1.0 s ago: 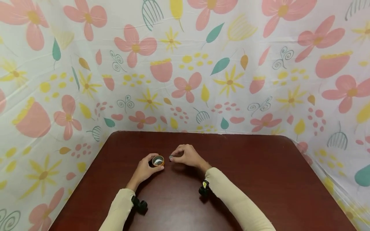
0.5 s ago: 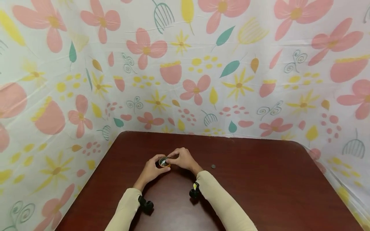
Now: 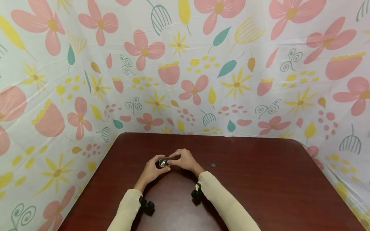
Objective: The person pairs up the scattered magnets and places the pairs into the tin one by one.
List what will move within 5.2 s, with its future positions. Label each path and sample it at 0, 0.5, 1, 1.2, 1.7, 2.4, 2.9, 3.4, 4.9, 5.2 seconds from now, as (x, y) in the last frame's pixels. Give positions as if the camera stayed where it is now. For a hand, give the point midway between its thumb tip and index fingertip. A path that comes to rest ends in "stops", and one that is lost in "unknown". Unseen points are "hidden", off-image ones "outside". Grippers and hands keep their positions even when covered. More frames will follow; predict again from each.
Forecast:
dark disc magnet: (213, 166) (213, 166) (213, 166) (213, 166) (213, 165) (212, 164) (209, 165) (205, 164) stops
left hand: (174, 162) (173, 158) (190, 155) (196, 158) (201, 162) (202, 164) (205, 165) stops
right hand: (174, 160) (191, 154) (212, 158) (217, 160) (220, 164) (219, 165) (215, 165) (211, 166) stops

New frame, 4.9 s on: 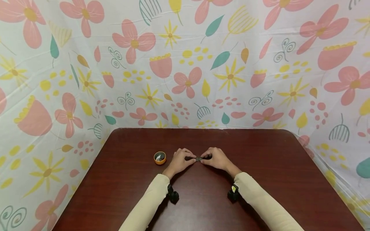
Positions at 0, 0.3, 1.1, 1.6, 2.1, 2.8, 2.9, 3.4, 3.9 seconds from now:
dark disc magnet: (197, 158) (197, 159) (197, 158) (197, 159) (199, 159) (198, 157) (197, 156) (187, 153) (171, 152)
dark disc magnet: (199, 158) (199, 159) (198, 158) (197, 159) (199, 159) (198, 157) (197, 156) (187, 153) (171, 152)
left hand: (202, 159) (202, 159) (171, 151) (168, 156) stops
right hand: (206, 160) (206, 160) (202, 159) (202, 159) (203, 159) (203, 157) (202, 157) (192, 154) (176, 152)

